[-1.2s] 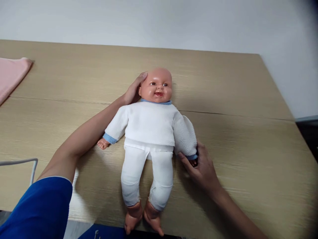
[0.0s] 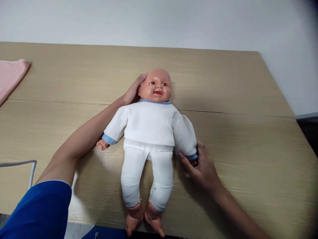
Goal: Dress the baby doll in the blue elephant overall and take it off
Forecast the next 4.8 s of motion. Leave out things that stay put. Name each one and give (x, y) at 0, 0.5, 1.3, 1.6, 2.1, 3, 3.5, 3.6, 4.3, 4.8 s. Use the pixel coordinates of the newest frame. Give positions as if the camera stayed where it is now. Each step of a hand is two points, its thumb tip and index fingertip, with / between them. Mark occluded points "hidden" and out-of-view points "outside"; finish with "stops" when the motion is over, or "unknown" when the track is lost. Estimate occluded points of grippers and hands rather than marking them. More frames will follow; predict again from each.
baby doll in white clothes: (149, 139) (149, 138) (149, 134) (148, 133) (149, 148) stops
blue elephant overall: (171, 234) (171, 234) (171, 234) (171, 234) (171, 234) (171, 234) (171, 237) outside hidden hidden
left hand: (147, 72)/(158, 77) (148, 71)/(159, 82) (146, 68)/(156, 86) (132, 70)/(141, 83) outside (151, 225)/(151, 206) (147, 210)/(146, 196) (140, 220)/(139, 205) unknown
right hand: (179, 153)/(186, 139) (179, 153)/(185, 140) (177, 150)/(184, 136) (177, 149)/(184, 135) (211, 200)/(223, 178) (188, 217)/(184, 208) (191, 218)/(184, 209) (188, 226)/(185, 218) outside unknown

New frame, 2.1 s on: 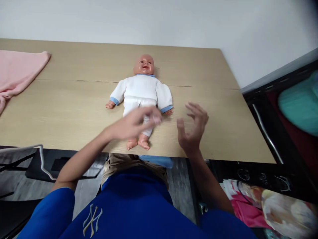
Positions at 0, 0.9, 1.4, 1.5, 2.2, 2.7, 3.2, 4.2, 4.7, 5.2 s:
blue elephant overall: (157, 161) (157, 161) (157, 164) (154, 165) (164, 197) (159, 196) (160, 188) (156, 162) (150, 160) (150, 156)
left hand: (161, 121)/(160, 123) (145, 167)/(145, 159) (142, 163)/(142, 155) (136, 167)/(136, 160) (162, 163)/(165, 142) (164, 157)/(162, 150) (160, 158)/(152, 143) (147, 141)/(149, 126) (137, 141)/(141, 133) unknown
right hand: (177, 124)/(184, 111) (171, 158)/(169, 157) (172, 156)/(169, 156) (169, 160)/(169, 159) (177, 159)/(178, 152) (166, 159)/(165, 139) (172, 147)/(173, 147) (159, 141)/(150, 128) (155, 139)/(145, 126) (156, 146)/(146, 136)

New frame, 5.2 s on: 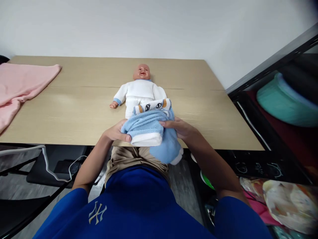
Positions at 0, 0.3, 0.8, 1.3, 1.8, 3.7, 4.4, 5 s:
blue elephant overall: (152, 126) (148, 124) (143, 125) (143, 115) (138, 128) (147, 114) (149, 116) (150, 113)
right hand: (156, 125)/(147, 124) (149, 143)/(140, 130) (145, 125)/(143, 121) (144, 114)/(144, 110) (139, 127)/(141, 123) (155, 110)/(156, 116) (158, 123)/(150, 118) (160, 122)/(149, 119)

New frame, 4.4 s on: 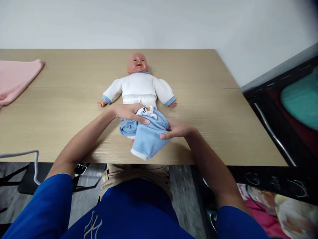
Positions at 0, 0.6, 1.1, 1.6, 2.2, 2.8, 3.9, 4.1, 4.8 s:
blue elephant overall: (147, 129) (149, 125) (150, 122) (151, 132) (150, 135) (146, 132) (144, 122) (142, 122) (140, 116)
left hand: (147, 128)/(149, 123) (150, 126)/(148, 124) (146, 134)/(149, 126) (150, 128)/(150, 122) (147, 135)/(152, 122) (145, 131)/(152, 118) (139, 130)/(139, 115) (128, 125)/(123, 119) (127, 103)/(124, 104)
right hand: (158, 138)/(149, 128) (160, 139)/(147, 130) (157, 134)/(148, 122) (159, 138)/(163, 137) (159, 139)/(162, 133) (154, 137)/(162, 121) (158, 112)/(161, 113) (153, 109)/(158, 109) (152, 100)/(156, 105)

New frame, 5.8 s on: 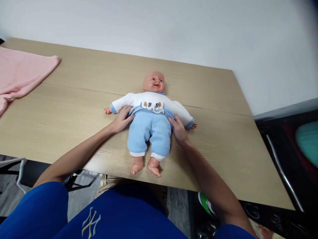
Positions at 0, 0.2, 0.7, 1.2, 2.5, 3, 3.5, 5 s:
baby doll in white clothes: (152, 113) (151, 115) (151, 115) (153, 113) (151, 118) (151, 118) (153, 120) (148, 120)
blue elephant overall: (151, 125) (149, 127) (150, 127) (153, 124) (151, 128) (149, 130) (148, 130) (146, 132)
left hand: (136, 115)/(134, 114) (134, 110)/(133, 113) (135, 122)/(136, 115) (133, 107)/(136, 111) (131, 107)/(131, 109) (131, 107)/(130, 109) (129, 109)/(129, 110) (120, 97)/(121, 103)
right hand: (167, 115)/(166, 116) (168, 115)/(166, 114) (164, 125)/(163, 119) (173, 114)/(166, 116) (173, 112)/(170, 116) (147, 99)/(146, 97) (122, 108)/(116, 105) (132, 107)/(137, 105)

